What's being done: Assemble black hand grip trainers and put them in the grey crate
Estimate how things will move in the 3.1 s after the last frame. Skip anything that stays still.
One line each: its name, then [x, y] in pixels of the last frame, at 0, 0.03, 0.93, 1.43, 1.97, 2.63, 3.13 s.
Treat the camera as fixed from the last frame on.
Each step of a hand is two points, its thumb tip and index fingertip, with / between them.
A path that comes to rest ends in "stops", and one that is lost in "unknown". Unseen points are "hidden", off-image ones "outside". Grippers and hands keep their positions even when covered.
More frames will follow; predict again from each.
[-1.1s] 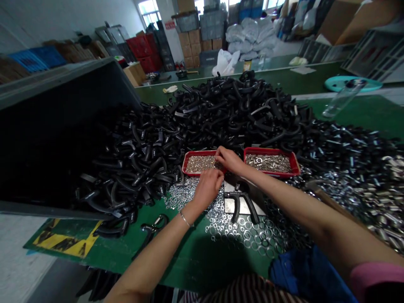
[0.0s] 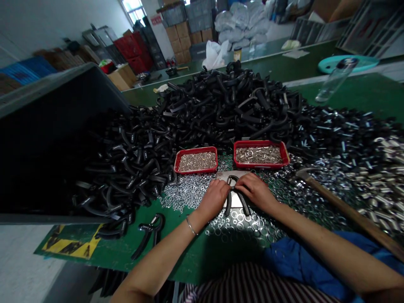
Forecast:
wooden-handled hammer: [346, 210] [346, 210] [327, 203] [320, 215] [266, 203] [283, 200] [277, 179]
left hand: [228, 191]/[230, 190] [228, 189]/[229, 189] [215, 190]/[216, 189] [216, 187]/[219, 185] [220, 179]/[223, 180] [232, 175]/[232, 177] [233, 188]/[231, 182]
right hand: [236, 187]/[237, 188] [235, 188]/[236, 189] [303, 192]/[307, 191] [299, 198]/[307, 200] [259, 188]/[261, 200] [268, 183]/[263, 192] [262, 175]/[262, 185]

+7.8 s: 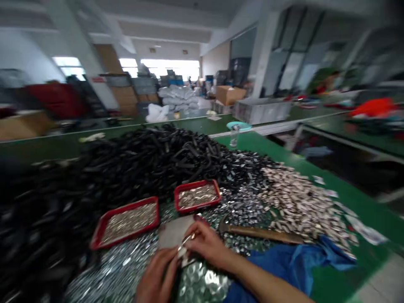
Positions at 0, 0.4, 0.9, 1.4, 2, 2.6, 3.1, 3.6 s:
black grip handle with spring seat: hidden hidden hidden [162, 249] [179, 247] [145, 265] [169, 243] [175, 242]
metal spring: [186, 243] [184, 248] [184, 238] [185, 234] [186, 236] [136, 236] [158, 232] [163, 232]
left hand: [179, 261]/[185, 250] [171, 269]/[175, 256] [86, 271]/[102, 260] [157, 260]/[155, 237] [184, 252]/[181, 236] [146, 240]/[152, 239] [164, 231]/[172, 231] [168, 229]/[174, 229]
right hand: [187, 249]/[187, 242] [187, 244]/[187, 236] [182, 242]/[186, 234] [182, 236]/[186, 230] [184, 240]/[185, 235] [198, 275]/[198, 283] [188, 232]/[189, 228] [179, 239]/[180, 235]

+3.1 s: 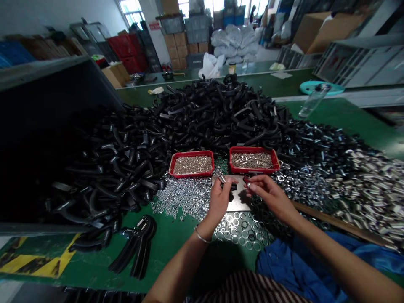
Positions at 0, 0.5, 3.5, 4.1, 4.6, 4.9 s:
black grip handle with spring seat: [231, 190] [235, 191] [232, 198] [236, 203] [233, 194] [228, 192]
metal spring: [222, 179] [225, 181] [222, 189] [226, 189] [238, 186] [239, 185]
left hand: [229, 179]/[233, 182] [231, 179]/[233, 181] [235, 192]/[233, 190] [231, 191]/[233, 193] [240, 191]/[236, 189] [243, 163]/[243, 165]
right hand: [250, 188]/[248, 185] [239, 191]/[239, 188] [235, 206]/[237, 209] [237, 206]/[241, 209] [252, 204]/[248, 206] [299, 203]/[291, 203]

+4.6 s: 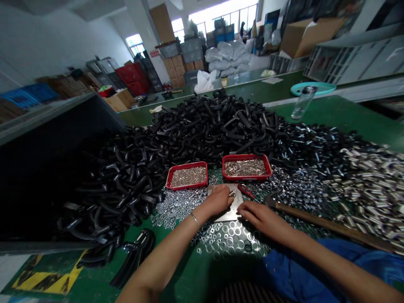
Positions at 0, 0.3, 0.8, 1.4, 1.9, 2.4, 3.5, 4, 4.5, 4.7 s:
wooden-handled hammer: [325, 223] [326, 219] [321, 220] [274, 205] [273, 205] [267, 203] [271, 209] stops
black grip handle with spring seat: [227, 203] [223, 201] [223, 201] [223, 200] [226, 200] [224, 199] [239, 220] [241, 227] [242, 233] [241, 235]
black hooked grip handle: hidden hidden hidden hidden hidden hidden [175, 147] [221, 209] [220, 224] [224, 227]
metal spring: [232, 194] [233, 193] [233, 193] [231, 193] hidden hidden [240, 193] [238, 197] [237, 200] [234, 207]
left hand: [233, 199]/[230, 198] [234, 171]/[235, 173] [235, 165]/[236, 166] [221, 189]/[221, 191] [229, 194]/[224, 191] [230, 207]/[219, 183] [179, 145]/[177, 142] [228, 207]/[226, 203] [222, 201]/[224, 209] [228, 204]/[229, 215]
right hand: [242, 213]/[240, 214] [291, 208]/[285, 209] [294, 212]/[299, 210] [258, 200]/[258, 200] [257, 201]/[256, 200] [250, 199]/[248, 193] [237, 195]/[237, 201] [237, 198]/[237, 205] [236, 206]/[242, 212] [235, 211]/[239, 214]

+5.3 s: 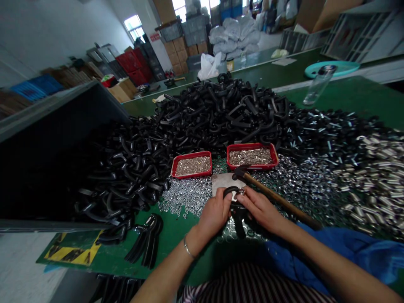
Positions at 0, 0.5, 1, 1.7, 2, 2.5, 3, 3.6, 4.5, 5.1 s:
wooden-handled hammer: [276, 198] [276, 198] [276, 198] [276, 198] [276, 198] [276, 198] hidden hidden [276, 204] [271, 205]
black grip handle with spring seat: [241, 219] [236, 211] [228, 201] [228, 201] [228, 201] [225, 204] [227, 202] [231, 200] stops
black hooked grip handle: [229, 195] [229, 208] [221, 190] [221, 190] [226, 185] stops
left hand: [230, 196]/[230, 194] [230, 193]/[228, 191] [233, 158]/[234, 160] [233, 156]/[236, 153] [227, 186]/[226, 188] [225, 188]/[224, 191] [228, 191]/[228, 193] [231, 201]/[229, 193] stops
right hand: [238, 198]/[241, 204] [227, 196]/[227, 196] [250, 156]/[251, 156] [249, 153]/[246, 153] [249, 148]/[250, 148] [232, 192]/[232, 195] [236, 178]/[236, 180] [235, 181]/[236, 184] [252, 191]/[254, 183] [262, 196]/[267, 203]

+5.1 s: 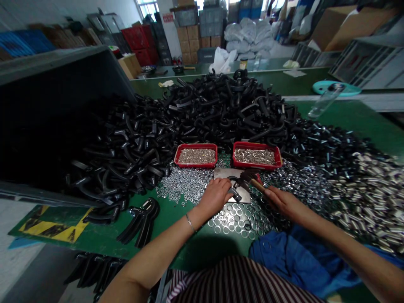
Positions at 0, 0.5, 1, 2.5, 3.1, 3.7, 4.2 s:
wooden-handled hammer: [278, 201] [267, 201] [316, 206] [304, 198] stops
black grip handle with spring seat: [234, 194] [230, 194] [226, 192] [224, 188] [225, 191] [225, 190] [225, 193]
black hooked grip handle: [232, 179] [228, 183] [238, 189] [233, 187] [238, 191] [236, 186] [237, 191]
red-handled tool: [257, 178] [257, 178] [257, 178] [235, 170] [241, 165] [234, 161] hidden
left hand: [233, 195]/[233, 187] [231, 194]/[223, 170] [226, 181]/[225, 172] [229, 192]/[226, 181] [229, 191]/[225, 181] [227, 190]/[226, 182] [196, 155]/[197, 157]
right hand: [266, 193]/[269, 200] [257, 197]/[261, 205] [300, 195]/[301, 200] [229, 176]/[233, 177] [240, 170]/[241, 172] [232, 169]/[232, 175] [256, 174]/[258, 171]

